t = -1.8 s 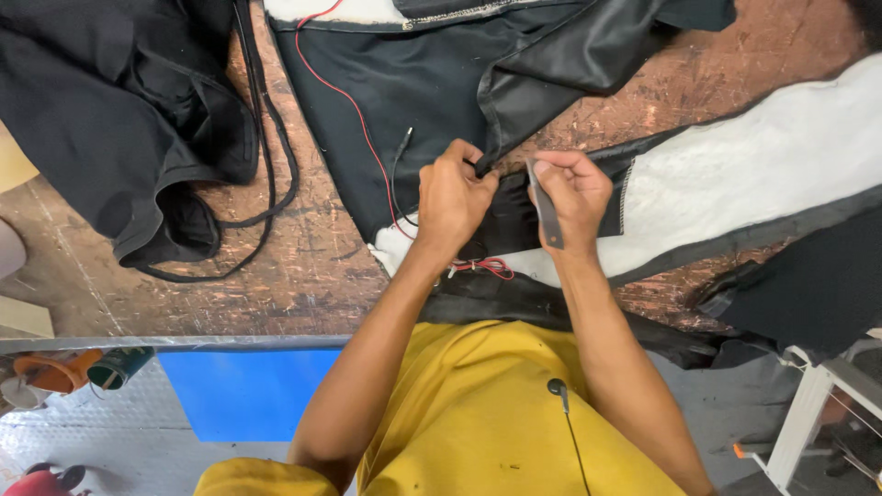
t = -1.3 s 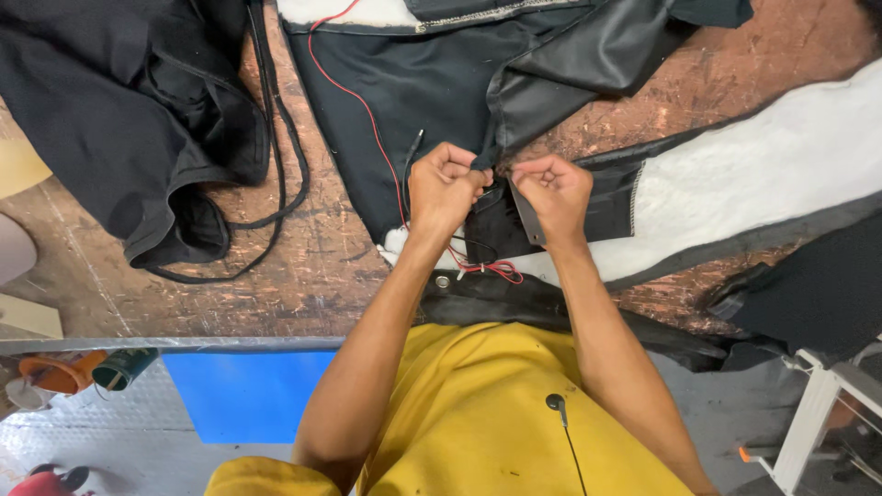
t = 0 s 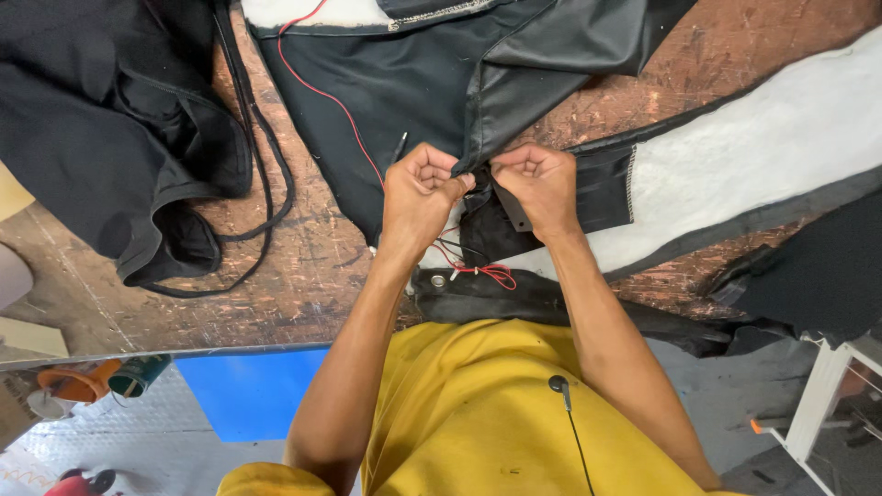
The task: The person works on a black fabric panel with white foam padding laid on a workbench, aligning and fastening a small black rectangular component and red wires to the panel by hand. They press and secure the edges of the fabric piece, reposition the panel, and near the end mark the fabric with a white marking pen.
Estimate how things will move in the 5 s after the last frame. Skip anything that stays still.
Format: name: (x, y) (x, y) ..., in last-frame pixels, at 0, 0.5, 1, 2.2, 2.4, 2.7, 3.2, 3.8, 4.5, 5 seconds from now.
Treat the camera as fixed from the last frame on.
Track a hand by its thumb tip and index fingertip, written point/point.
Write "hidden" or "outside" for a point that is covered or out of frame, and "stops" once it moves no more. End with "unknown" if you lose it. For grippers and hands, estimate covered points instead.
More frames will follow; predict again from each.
flat metal blade: (511, 205) (506, 203) (517, 208) (492, 214) (492, 213) (487, 214) (488, 218) (529, 216) (572, 238) (578, 349)
black garment with white padding: (485, 131) (469, 127) (487, 131) (480, 139) (472, 135) (472, 135) (471, 132) (465, 135) (476, 152) (476, 152)
red and black wire bundle: (487, 273) (487, 273) (487, 273) (487, 273) (487, 273) (487, 273) (487, 273) (487, 273) (487, 273) (450, 300)
left hand: (469, 177)/(459, 172) (450, 172)/(437, 166) (470, 174)/(454, 165) (459, 183)/(446, 171) (452, 181)/(440, 174) (454, 184)/(441, 176) (450, 184)/(437, 174) (428, 197)/(405, 154) (405, 214)/(380, 213) (404, 253)/(405, 233)
right hand: (497, 168)/(496, 162) (493, 163)/(491, 158) (507, 168)/(507, 164) (483, 175)/(484, 173) (481, 172)/(480, 168) (477, 173)/(476, 170) (474, 178)/(471, 170) (513, 180)/(508, 171) (568, 214)/(559, 203) (586, 324)/(583, 311)

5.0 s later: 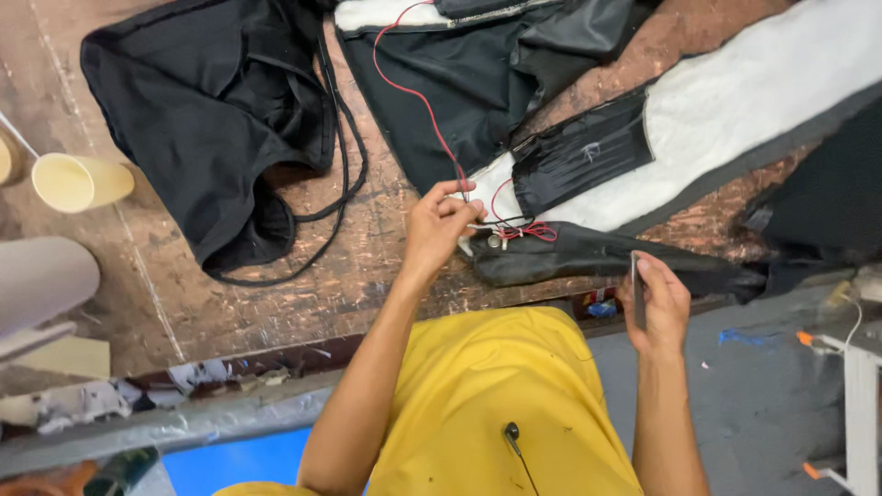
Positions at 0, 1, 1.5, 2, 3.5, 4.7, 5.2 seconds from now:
flat metal blade: (638, 291) (585, 264) (546, 168) (565, 180) (531, 182) (522, 183) (526, 170)
black garment with white padding: (531, 94) (531, 94) (529, 75) (533, 87) (541, 107) stops
red and black wire bundle: (524, 231) (594, 203) (668, 177) stops
left hand: (473, 204)/(470, 191) (556, 131)/(560, 127) (493, 146)/(494, 142) (491, 184)/(499, 163) (494, 157)/(491, 156) (482, 153)/(475, 145) (492, 151)/(474, 150)
right hand: (641, 263)/(634, 255) (578, 236)/(569, 229) (542, 136)/(538, 133) (564, 146)/(559, 143) (516, 151)/(520, 151) (510, 153)/(517, 155) (511, 137)/(511, 131)

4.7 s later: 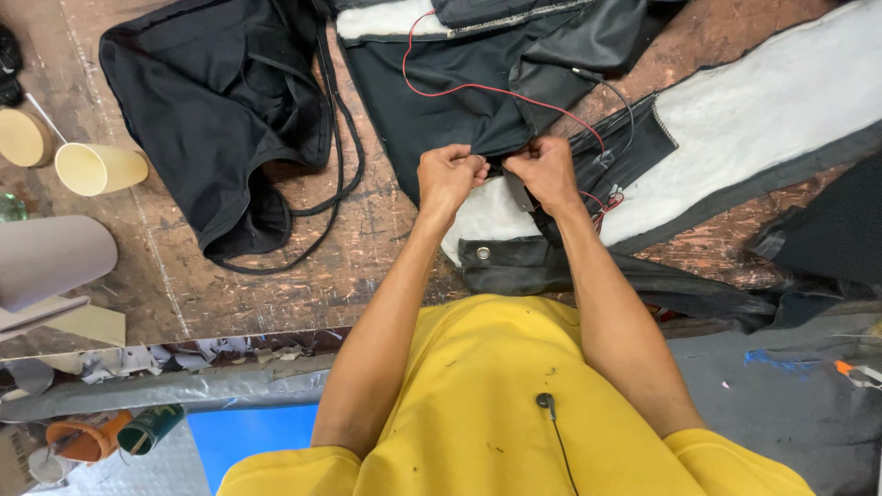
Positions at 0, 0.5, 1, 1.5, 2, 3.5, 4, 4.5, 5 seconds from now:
flat metal blade: (518, 190) (521, 178) (512, 187) (512, 195) (510, 193) (504, 188) (487, 195) stops
left hand: (478, 158)/(473, 149) (487, 157)/(470, 154) (482, 166)/(477, 176) (483, 166)/(479, 166) (469, 164)/(467, 160) (474, 166)/(450, 162) (460, 174)/(455, 173) (462, 173)/(457, 173) (449, 171)/(444, 170)
right hand: (507, 159)/(514, 162) (507, 144)/(508, 137) (500, 155)/(502, 155) (500, 160)/(504, 158) (498, 160)/(500, 157) (492, 151)/(490, 140) (480, 163)/(483, 155) (478, 169)/(483, 155) (471, 168)/(475, 152)

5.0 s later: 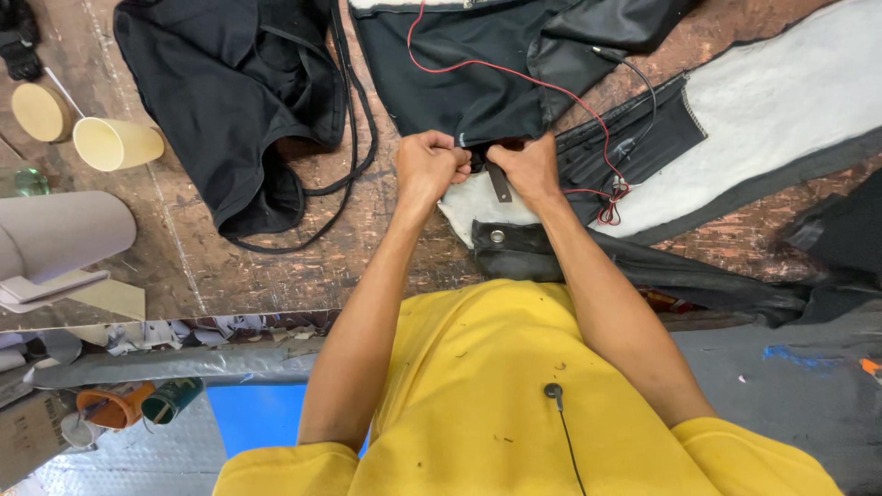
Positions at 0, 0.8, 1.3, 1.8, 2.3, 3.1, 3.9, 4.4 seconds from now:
flat metal blade: (499, 180) (501, 174) (487, 188) (486, 184) (483, 181) (492, 173) (548, 255) (544, 271)
black garment with white padding: (549, 107) (549, 101) (549, 107) (546, 107) (541, 102) (532, 100) (541, 115) (545, 115)
left hand: (466, 152)/(461, 150) (471, 161)/(453, 158) (463, 161)/(455, 159) (457, 159)/(449, 157) (443, 153)/(436, 152) (437, 144)/(426, 139) (421, 203)/(422, 193) (422, 209)/(411, 192)
right hand: (489, 148)/(493, 131) (490, 138)/(491, 137) (481, 152)/(483, 155) (478, 154)/(478, 145) (472, 150)/(477, 148) (479, 140)/(480, 141) (530, 227)/(525, 224) (536, 243)/(534, 237)

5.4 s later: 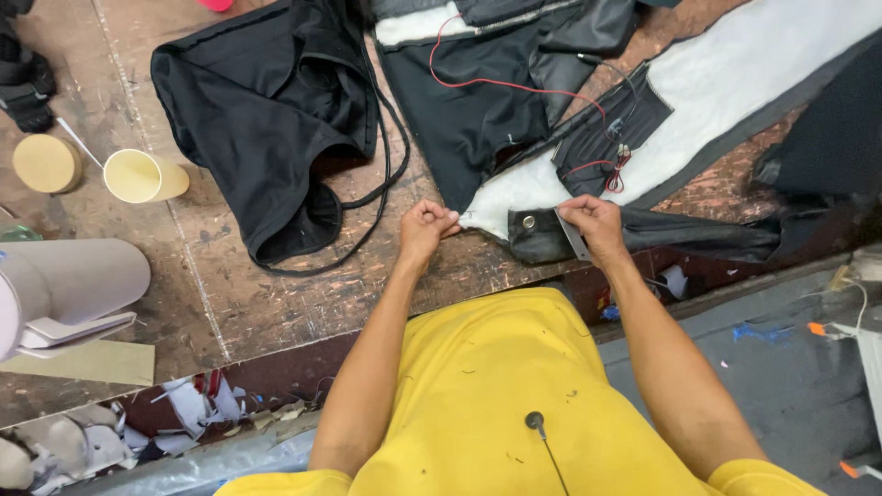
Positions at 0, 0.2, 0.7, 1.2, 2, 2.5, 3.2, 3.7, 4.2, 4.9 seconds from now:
flat metal blade: (573, 237) (575, 235) (575, 236) (569, 238) (565, 238) (565, 237) (567, 236) (570, 235) (586, 235) (504, 200)
left hand: (456, 210)/(445, 210) (456, 210)/(446, 211) (454, 212)/(444, 211) (449, 217)/(438, 217) (443, 217)/(432, 215) (448, 213)/(437, 212) (476, 161)/(468, 155) (482, 167)/(468, 163) (477, 168)/(463, 165) (472, 168)/(462, 167)
right hand: (561, 208)/(559, 205) (562, 209)/(561, 207) (564, 210)/(563, 207) (562, 210)/(560, 207) (560, 208)/(559, 206) (562, 208)/(560, 207) (563, 206)/(561, 206) (564, 207)/(562, 204) (570, 205)/(567, 202) (487, 169)/(486, 168)

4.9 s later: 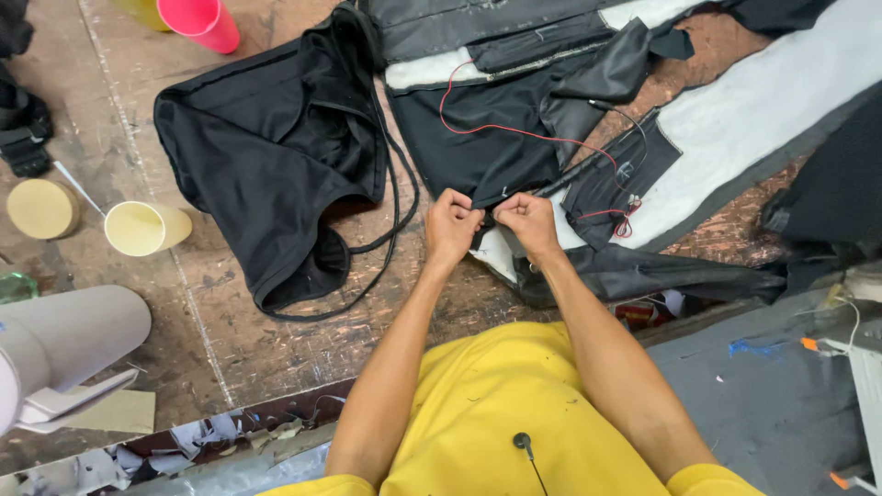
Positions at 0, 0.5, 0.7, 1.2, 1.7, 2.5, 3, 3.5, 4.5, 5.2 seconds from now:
flat metal blade: (513, 242) (513, 241) (511, 236) (510, 233) (511, 233) (500, 245) (498, 248) (507, 243) (498, 257) (494, 262)
left hand: (482, 210)/(471, 210) (482, 209)/(472, 207) (474, 207)/(464, 205) (479, 210)/(468, 208) (482, 221)/(470, 220) (473, 225)/(467, 225) (471, 226)/(465, 228) (461, 234)/(461, 218) (466, 249)/(461, 237) (464, 249)/(460, 236)
right hand: (496, 211)/(495, 210) (497, 212)/(498, 210) (497, 210)/(496, 207) (494, 208)/(494, 208) (497, 210)/(500, 213) (488, 220)/(490, 219) (484, 224)/(486, 223) (495, 218)/(494, 216) (484, 228)/(482, 225) (479, 231)/(478, 229)

